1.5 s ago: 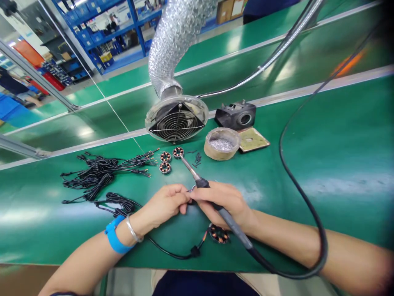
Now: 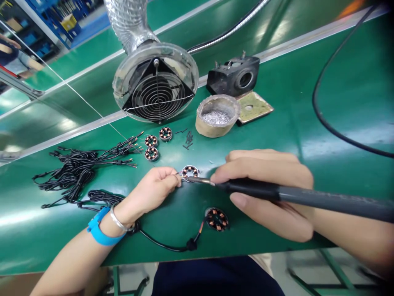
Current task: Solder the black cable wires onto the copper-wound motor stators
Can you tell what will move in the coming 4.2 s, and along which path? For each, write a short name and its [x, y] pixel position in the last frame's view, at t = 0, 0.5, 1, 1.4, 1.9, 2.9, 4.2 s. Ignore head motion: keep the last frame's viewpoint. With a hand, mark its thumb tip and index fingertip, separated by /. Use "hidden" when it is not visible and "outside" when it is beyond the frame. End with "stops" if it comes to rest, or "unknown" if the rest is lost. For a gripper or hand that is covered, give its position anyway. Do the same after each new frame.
soldering iron: [277, 193] [264, 194] [291, 169] [241, 170] [209, 178] [201, 187] [157, 189]
copper-wound stator: [217, 220] [217, 220] [217, 220] [217, 220] [217, 220] [217, 220] [150, 187]
bundled black cable: [108, 198] [108, 198] [108, 198] [108, 198] [108, 198] [108, 198] [73, 213]
bundled black cable: hidden hidden hidden hidden [129, 229] [112, 218] [62, 224]
thin silver solder wire: [68, 85] [68, 85] [68, 85] [68, 85] [68, 85] [68, 85] outside
left hand: [181, 180]/[178, 187] [181, 180]/[177, 187] [181, 182]/[178, 188] [180, 182]/[178, 189] [180, 178]/[177, 184] [177, 207]/[186, 181] [38, 239]/[41, 227]
right hand: [230, 191]/[216, 193] [226, 191]/[211, 192] [245, 154]/[230, 144] [217, 159]/[206, 157] [197, 176]/[189, 173] [190, 176]/[179, 174] [152, 190]/[133, 181]

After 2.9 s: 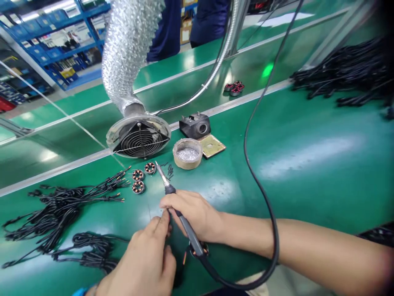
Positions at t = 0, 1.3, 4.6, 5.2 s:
soldering iron: [182, 216] [143, 222] [275, 137] [184, 214]
copper-wound stator: [198, 249] [131, 227] [41, 161] [41, 161]
bundled black cable: [92, 242] [12, 294] [14, 166] [14, 166]
bundled black cable: [98, 261] [43, 275] hidden hidden
red and copper stator: hidden hidden [262, 138] [168, 210]
thin silver solder wire: [65, 113] outside hidden [59, 110]
left hand: [164, 240]/[171, 211] outside/[13, 285] unknown
right hand: [172, 207]/[163, 206] [139, 224]/[122, 217] [242, 145]/[245, 133] [165, 230]/[157, 207]

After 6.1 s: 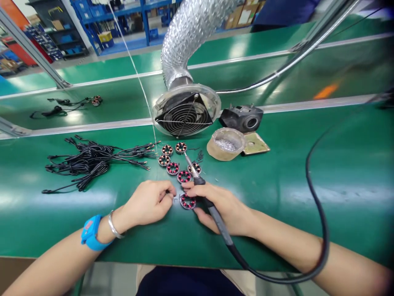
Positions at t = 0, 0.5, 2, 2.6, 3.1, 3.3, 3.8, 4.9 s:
soldering iron: [211, 206] [203, 208] [205, 202] [209, 205] [208, 204] [207, 202] [206, 208] [207, 207]
thin silver solder wire: [139, 78] [134, 92] [137, 76] [153, 73] [168, 68] [103, 86] [115, 74] [113, 82]
left hand: [169, 197]/[174, 200] [180, 206]/[173, 216] [180, 204]/[173, 204] [175, 204]/[180, 207] [173, 207]/[178, 210] [176, 205]/[169, 213] [183, 198]/[172, 208] [180, 203]/[177, 208]
right hand: [198, 207]/[187, 196] [193, 208]/[181, 198] [189, 203]/[189, 190] [188, 209]/[190, 192] [188, 207]/[189, 190] [187, 205]/[188, 189] [188, 208]/[187, 195] [191, 207]/[188, 196]

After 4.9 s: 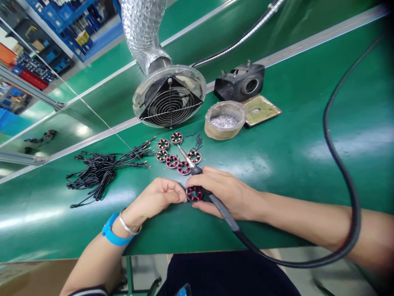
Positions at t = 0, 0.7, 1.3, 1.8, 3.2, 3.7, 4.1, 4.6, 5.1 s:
soldering iron: [211, 197] [212, 197] [214, 192] [216, 195] [209, 203] [208, 192] [219, 196] [261, 207] [252, 208]
bundled black cable: hidden hidden [109, 172] [13, 203] [117, 208] [116, 210] [119, 206] stops
thin silver solder wire: [83, 100] [108, 76] [130, 107] [83, 93] [94, 99] stops
left hand: [183, 198]/[182, 202] [183, 196]/[184, 202] [123, 170]/[126, 169] [38, 197]/[25, 211] [177, 185]/[178, 193] [181, 192]/[178, 200] [182, 187]/[180, 194] stops
right hand: [195, 199]/[190, 189] [197, 198]/[188, 189] [202, 196]/[191, 185] [204, 197]/[191, 186] [188, 197]/[180, 191] [191, 186]/[179, 182] [197, 184]/[183, 182] [224, 196]/[215, 194] [222, 198]/[212, 198]

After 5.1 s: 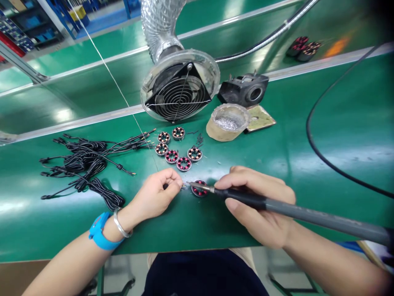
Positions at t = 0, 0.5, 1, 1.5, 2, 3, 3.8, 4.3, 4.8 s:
soldering iron: [265, 203] [269, 215] [240, 198] [216, 201] [215, 205] [213, 191] [271, 219] [281, 223] [251, 204]
left hand: [181, 182]/[178, 189] [181, 183]/[179, 189] [182, 182]/[178, 191] [184, 187]/[180, 197] [187, 187]/[180, 201] [183, 183]/[179, 188] [183, 184]/[181, 189] [185, 184]/[180, 190] [187, 182]/[182, 190]
right hand: [230, 193]/[221, 192] [233, 204]/[219, 199] [211, 183]/[199, 176] [197, 188]/[187, 188] [198, 190]/[187, 190] [200, 181]/[191, 176] [240, 209]/[224, 204] [243, 209]/[228, 206] [218, 186]/[210, 183]

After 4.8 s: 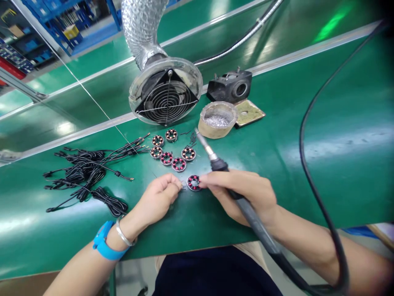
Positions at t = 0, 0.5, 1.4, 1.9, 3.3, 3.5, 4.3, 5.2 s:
soldering iron: [240, 199] [219, 204] [216, 185] [243, 192] [276, 208] [285, 193] [208, 187] [207, 176]
red and copper stator: [195, 183] [193, 183] [192, 181] [194, 182] [193, 182] [193, 182] [198, 185] [202, 205]
thin silver solder wire: [81, 85] [81, 85] [81, 85] [81, 85] [81, 85] [81, 85] [81, 85] [107, 66]
left hand: [183, 183]/[179, 191] [183, 188]/[182, 198] [184, 187]/[180, 193] [183, 185]/[179, 191] [184, 183]/[178, 192] [185, 184]/[179, 192] [182, 188]/[177, 196] [161, 195]/[177, 191]
right hand: [210, 184]/[200, 182] [200, 190]/[189, 193] [194, 185]/[190, 177] [213, 182]/[201, 167] [236, 202]/[223, 197] [242, 178]/[232, 169] [194, 183]/[182, 184] unknown

